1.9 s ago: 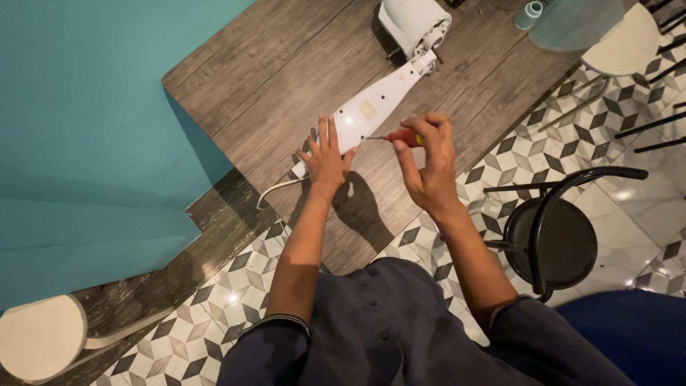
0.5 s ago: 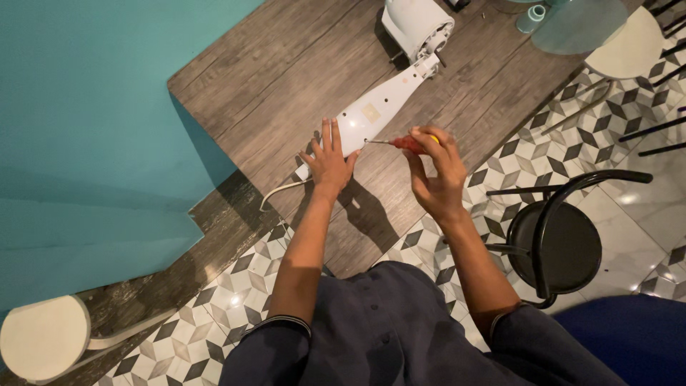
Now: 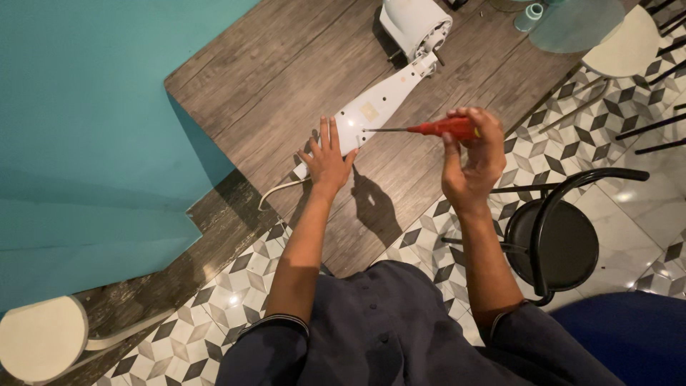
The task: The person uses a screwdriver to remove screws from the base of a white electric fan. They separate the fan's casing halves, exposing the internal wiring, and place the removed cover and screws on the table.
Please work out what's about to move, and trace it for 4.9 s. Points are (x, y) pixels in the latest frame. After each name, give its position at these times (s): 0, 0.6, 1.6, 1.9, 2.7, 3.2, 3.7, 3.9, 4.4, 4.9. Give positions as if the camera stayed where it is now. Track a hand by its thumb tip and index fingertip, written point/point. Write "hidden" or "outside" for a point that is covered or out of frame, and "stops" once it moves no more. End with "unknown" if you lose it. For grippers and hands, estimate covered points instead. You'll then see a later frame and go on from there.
red-handled screwdriver: (424, 129) (455, 131) (379, 181) (364, 198) (421, 214) (487, 195) (513, 154) (501, 131) (481, 72) (496, 19)
small metal screw: (363, 130) (354, 127) (315, 137) (312, 144) hidden hidden hidden hidden hidden hidden
left hand: (356, 152)/(330, 120) (349, 151)/(328, 121) (306, 137)/(316, 134) (304, 142)/(312, 140) (318, 145)/(325, 143) (388, 157)/(389, 153) (410, 140)/(409, 138) (408, 126)/(407, 124) (408, 96)/(406, 95) (418, 78)/(415, 79)
right hand: (444, 131)/(466, 111) (497, 125)/(529, 108) (447, 190)/(464, 187) (437, 212)/(454, 212) (476, 235)/(488, 237) (500, 215)/(504, 218) (506, 187)/(507, 192) (499, 174)/(501, 179) (485, 133)/(490, 141) (480, 90)/(486, 96)

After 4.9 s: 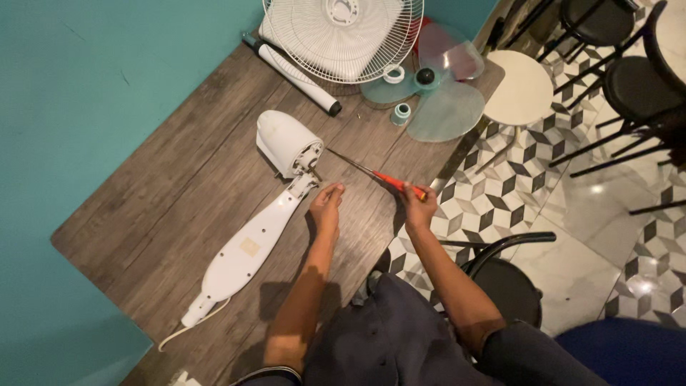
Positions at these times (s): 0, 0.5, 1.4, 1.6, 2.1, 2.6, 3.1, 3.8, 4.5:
red-handled screwdriver: (379, 176) (399, 143) (398, 136) stops
small metal screw: hidden hidden (375, 161) (375, 158) (382, 178) (392, 175) (383, 153) (381, 141) (364, 139)
left hand: (340, 188)/(339, 184) (362, 170)/(360, 167) (373, 164)/(366, 159) (373, 162)/(365, 158) (366, 161)/(362, 157) (378, 175)/(375, 161) (381, 177)/(368, 155) (383, 179)/(367, 157) (381, 194)/(366, 174)
right hand: (409, 183)/(418, 184) (403, 176)/(412, 169) (382, 158)/(382, 154) (382, 157)/(381, 154) (385, 153)/(383, 152) (395, 179)/(391, 173) (384, 157)/(384, 155) (384, 156)/(385, 148) (394, 197)/(393, 182)

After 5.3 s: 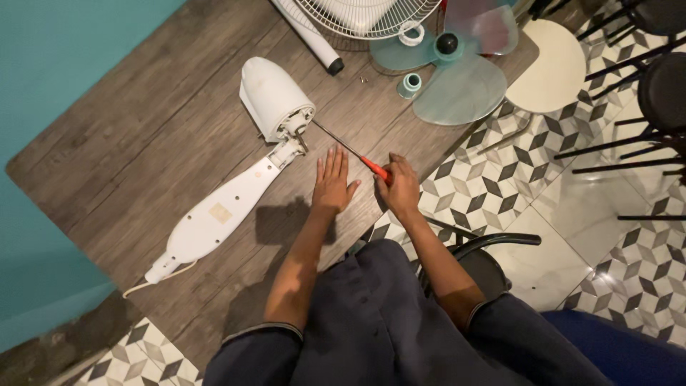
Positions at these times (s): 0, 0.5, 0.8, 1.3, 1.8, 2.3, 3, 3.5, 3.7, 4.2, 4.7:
red-handled screwdriver: (366, 162) (320, 212) (308, 219) (322, 226) (331, 248) (293, 310) (184, 313) (123, 305) (94, 292) (53, 285) (53, 283)
left hand: (360, 181)/(343, 150) (330, 215)/(319, 184) (324, 224)/(315, 193) (326, 218)/(318, 193) (334, 240)/(323, 216) (316, 242)/(310, 225) (234, 215)/(195, 183) (239, 205)/(199, 173) stops
right hand: (377, 177)/(386, 169) (363, 204)/(372, 197) (357, 209)/(368, 203) (359, 211)/(367, 201) (368, 203)/(377, 192) (343, 217)/(360, 203) (278, 214)/(284, 206) (252, 214)/(262, 211) (237, 210)/(250, 212) (215, 204)/(221, 197) (213, 202)/(216, 197)

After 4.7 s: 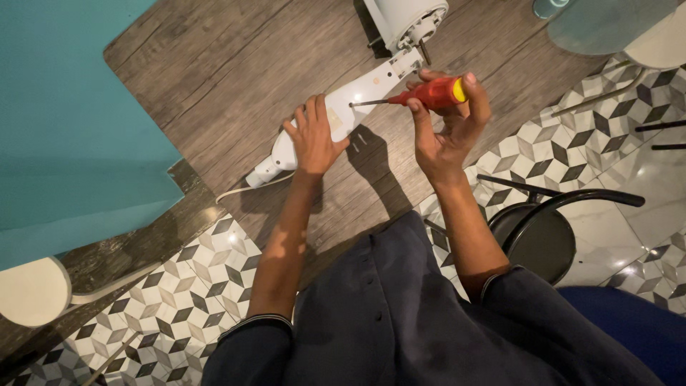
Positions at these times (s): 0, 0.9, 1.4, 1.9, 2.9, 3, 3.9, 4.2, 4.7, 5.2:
red-handled screwdriver: (408, 98) (375, 97) (371, 92) (372, 97) (370, 99) (371, 97) (380, 94) (386, 95) (380, 105) (349, 115)
left hand: (349, 140)/(320, 96) (348, 140)/(320, 93) (350, 139)/(320, 93) (347, 140)/(321, 91) (348, 142)/(319, 91) (346, 141)/(319, 90) (333, 153)/(297, 107) (329, 151)/(293, 109) stops
right hand: (408, 102)/(464, 79) (375, 106)/(401, 76) (371, 97)/(397, 63) (368, 101)/(400, 73) (370, 96)/(394, 70) (377, 97)/(405, 68) (382, 94)/(411, 68) (397, 92)/(433, 64) (397, 104)/(451, 77) (364, 114)/(407, 87)

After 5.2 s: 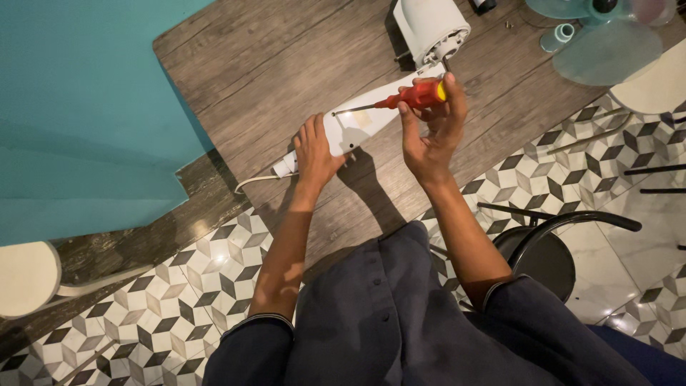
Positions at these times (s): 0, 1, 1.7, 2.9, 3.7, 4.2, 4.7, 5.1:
red-handled screwdriver: (392, 102) (422, 132) (409, 152) (516, 70) (524, 55) (510, 61) stops
left hand: (347, 153)/(322, 114) (354, 147)/(324, 117) (389, 146)/(374, 113) (460, 133)/(449, 101) (457, 137)/(449, 105) (434, 156)/(427, 124) (395, 184)/(397, 152) (388, 179)/(392, 148)
right hand: (402, 106)/(450, 77) (467, 138)/(494, 141) (433, 180)/(438, 180) (495, 106)/(499, 103) (493, 108)/(513, 88) (442, 138)/(450, 118) (407, 159)/(415, 138) (405, 152)/(406, 139)

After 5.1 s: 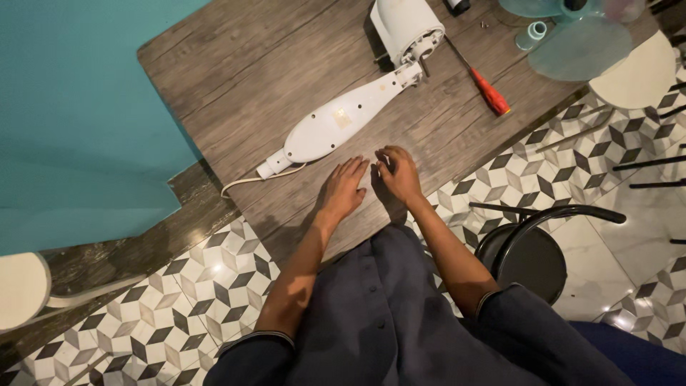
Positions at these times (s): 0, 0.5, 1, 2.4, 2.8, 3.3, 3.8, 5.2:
white fan casing cover: (344, 116) (344, 116) (348, 112) (350, 113) (352, 118) (374, 137) (372, 139) (393, 160)
left hand: (364, 191)/(367, 160) (342, 158)/(322, 117) (329, 155)/(299, 113) (331, 155)/(302, 117) (330, 159)/(303, 121) (350, 177)/(324, 139) (348, 181)/(320, 143) (369, 201)/(345, 160)
right hand: (380, 163)/(381, 151) (361, 144)/(376, 123) (350, 142)/(372, 121) (371, 122)/(373, 115) (374, 129)/(376, 120) (400, 142)/(399, 137) (400, 144)/(399, 139) (420, 166)/(419, 162)

